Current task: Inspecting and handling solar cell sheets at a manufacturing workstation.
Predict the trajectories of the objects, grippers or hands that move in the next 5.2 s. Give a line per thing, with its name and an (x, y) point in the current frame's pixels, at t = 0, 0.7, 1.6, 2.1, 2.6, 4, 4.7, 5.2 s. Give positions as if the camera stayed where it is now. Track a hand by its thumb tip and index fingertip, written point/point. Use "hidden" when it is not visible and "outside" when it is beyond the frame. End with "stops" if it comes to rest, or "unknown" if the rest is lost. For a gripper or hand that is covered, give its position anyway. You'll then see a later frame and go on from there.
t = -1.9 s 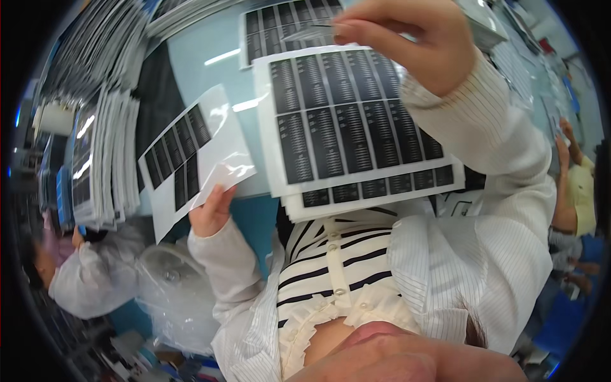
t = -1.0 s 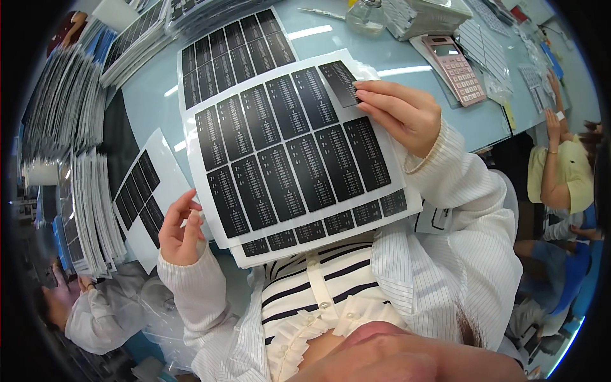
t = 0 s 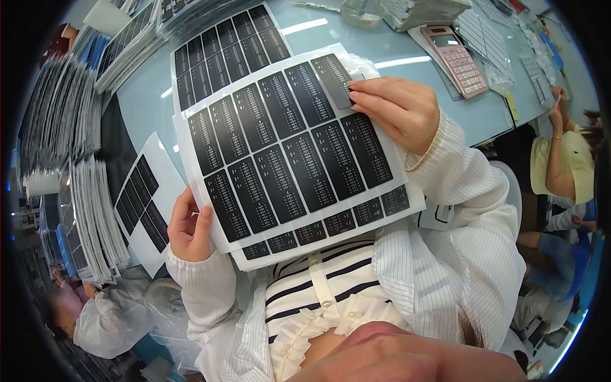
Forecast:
single black printed panel: (334, 81) (336, 87) (308, 21) (266, 19) (260, 20) hidden hidden hidden
white sheet of twelve black panels: (280, 143) (279, 145) (260, 76) (231, 54) (227, 54) (229, 59) stops
white sheet of twelve black panels: (325, 229) (325, 229) (325, 229) (325, 229) (325, 229) (289, 173) (331, 150) (347, 146)
clear protective plastic film: hidden hidden hidden (324, 163) (324, 163) (325, 151) (365, 138) (377, 139)
left hand: (208, 208)/(197, 184) (205, 207)/(195, 184) (181, 115)/(184, 124) (177, 96)/(174, 98) (195, 115)/(177, 89) (236, 214)/(224, 180) unknown
right hand: (367, 107)/(364, 95) (365, 113)/(362, 103) (340, 37)/(359, 44) (283, 32)/(296, 33) (283, 32)/(297, 30) (392, 118)/(384, 92) (436, 106)/(423, 84) (445, 100)/(429, 81)

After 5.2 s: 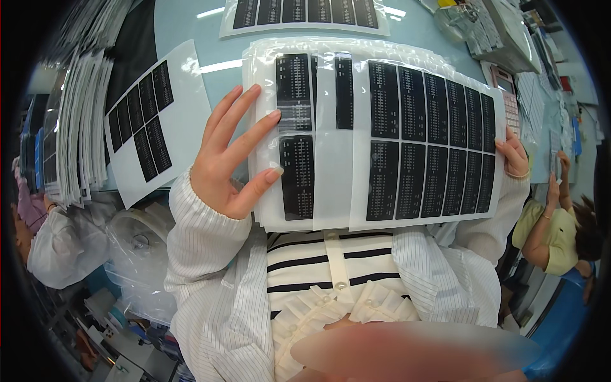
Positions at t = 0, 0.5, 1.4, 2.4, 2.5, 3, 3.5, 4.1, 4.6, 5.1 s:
white sheet of twelve black panels: (427, 144) (429, 143) (445, 142) (306, 146) (296, 144) (317, 155) (367, 172) (379, 145) (389, 147) (389, 126)
clear protective plastic film: (427, 144) (429, 143) (391, 112) (270, 126) (262, 125) (274, 134) (344, 158) (401, 171) (445, 192) (492, 234)
white sheet of black panels with one gap: (335, 136) (336, 135) (366, 185) (466, 99) stops
left hand: (273, 169)/(278, 118) (276, 175)/(315, 151) (265, 181)/(277, 150) (217, 39)/(249, 40) (211, 39)/(238, 36) (216, 44)/(234, 47) (277, 65)/(266, 78) (280, 65)/(264, 82) (278, 64)/(262, 79) (268, 61)/(252, 75)
right hand: (499, 141)/(490, 116) (500, 148)/(493, 120) (357, 93)/(330, 65) (252, 57)/(251, 53) (249, 49)/(247, 45) (260, 62)/(266, 58) (347, 123)/(352, 121) (458, 206)/(455, 210) (503, 198)/(503, 203) (534, 238)/(531, 235)

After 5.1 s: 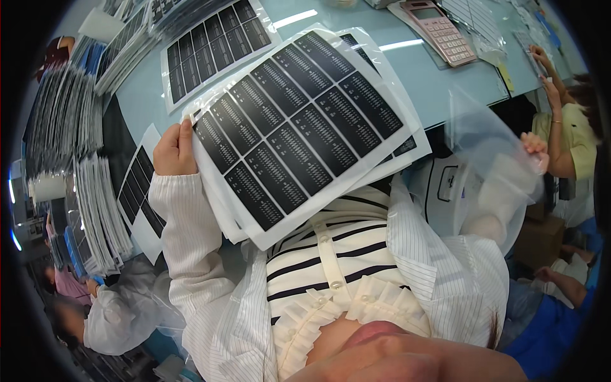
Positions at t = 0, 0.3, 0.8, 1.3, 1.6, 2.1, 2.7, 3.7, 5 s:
white sheet of twelve black panels: (291, 122) (261, 127) (261, 127) (261, 127) (261, 127) (261, 127) (276, 121) (255, 101) (246, 90)
clear protective plastic film: (492, 172) (553, 147) (127, 172) (157, 341) (195, 333) hidden hidden hidden hidden
left hand: (187, 122)/(187, 136) (160, 114)/(167, 125) (107, 243)/(129, 183) (172, 338)/(178, 358) (212, 325)/(214, 347) (173, 210)/(176, 215) (196, 161)/(190, 175) (176, 138)/(183, 155) (167, 139)/(173, 141)
right hand: (542, 154)/(537, 152) (582, 119)/(576, 104) (180, 262)/(166, 271) (209, 136)/(154, 119) (294, 19)/outside (353, 28)/(341, 20) (361, 46)/(354, 27) (368, 15)/(383, 25) (376, 10)/(364, 6)

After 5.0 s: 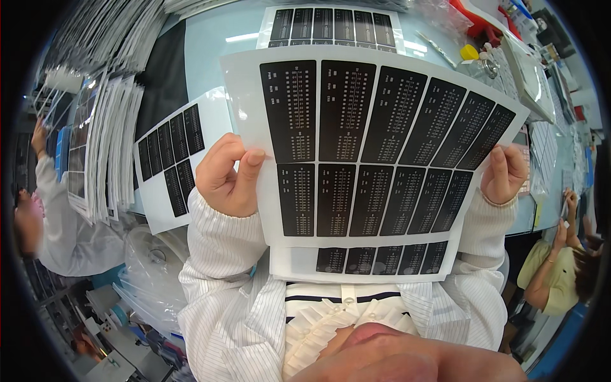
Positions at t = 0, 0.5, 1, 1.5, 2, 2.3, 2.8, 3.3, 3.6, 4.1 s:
white sheet of twelve black panels: (377, 164) (376, 168) (374, 171) (375, 173) stops
left hand: (260, 151)/(261, 150) (263, 157)/(259, 156) (262, 158)/(259, 158) (261, 160)/(258, 160) (262, 160)/(256, 163) stops

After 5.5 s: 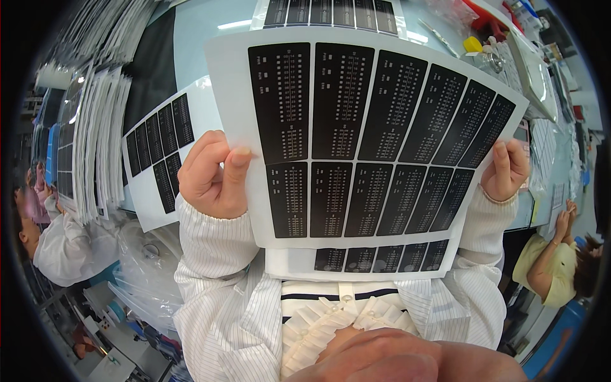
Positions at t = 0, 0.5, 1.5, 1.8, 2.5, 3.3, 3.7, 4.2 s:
white sheet of twelve black panels: (374, 162) (376, 165) (367, 169) (364, 167) (354, 167) (369, 168) (386, 168) (387, 168)
left hand: (249, 147)/(244, 148) (248, 148)/(245, 151) (234, 163)/(229, 164) (224, 159)/(224, 160) unknown
right hand: (500, 149)/(494, 140) (501, 151)/(495, 143) (480, 175)/(472, 164) (475, 173)/(473, 175) stops

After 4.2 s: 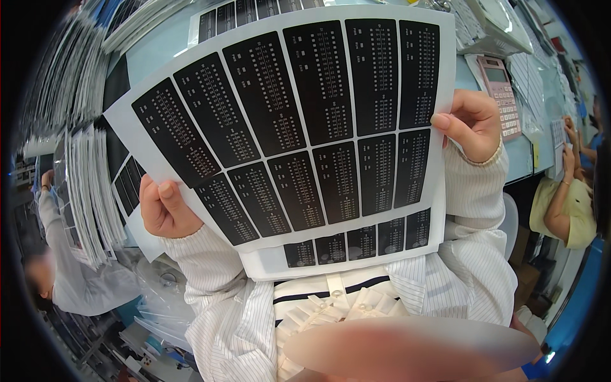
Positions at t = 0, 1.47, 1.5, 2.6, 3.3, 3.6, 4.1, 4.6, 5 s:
white sheet of twelve black panels: (310, 148) (304, 151) (305, 150) (301, 151) (296, 153) stops
left hand: (162, 185)/(173, 183) (155, 188)/(170, 189) (155, 188)/(170, 189) (153, 186)/(169, 188) (150, 189)/(163, 187) (150, 188)/(161, 178) stops

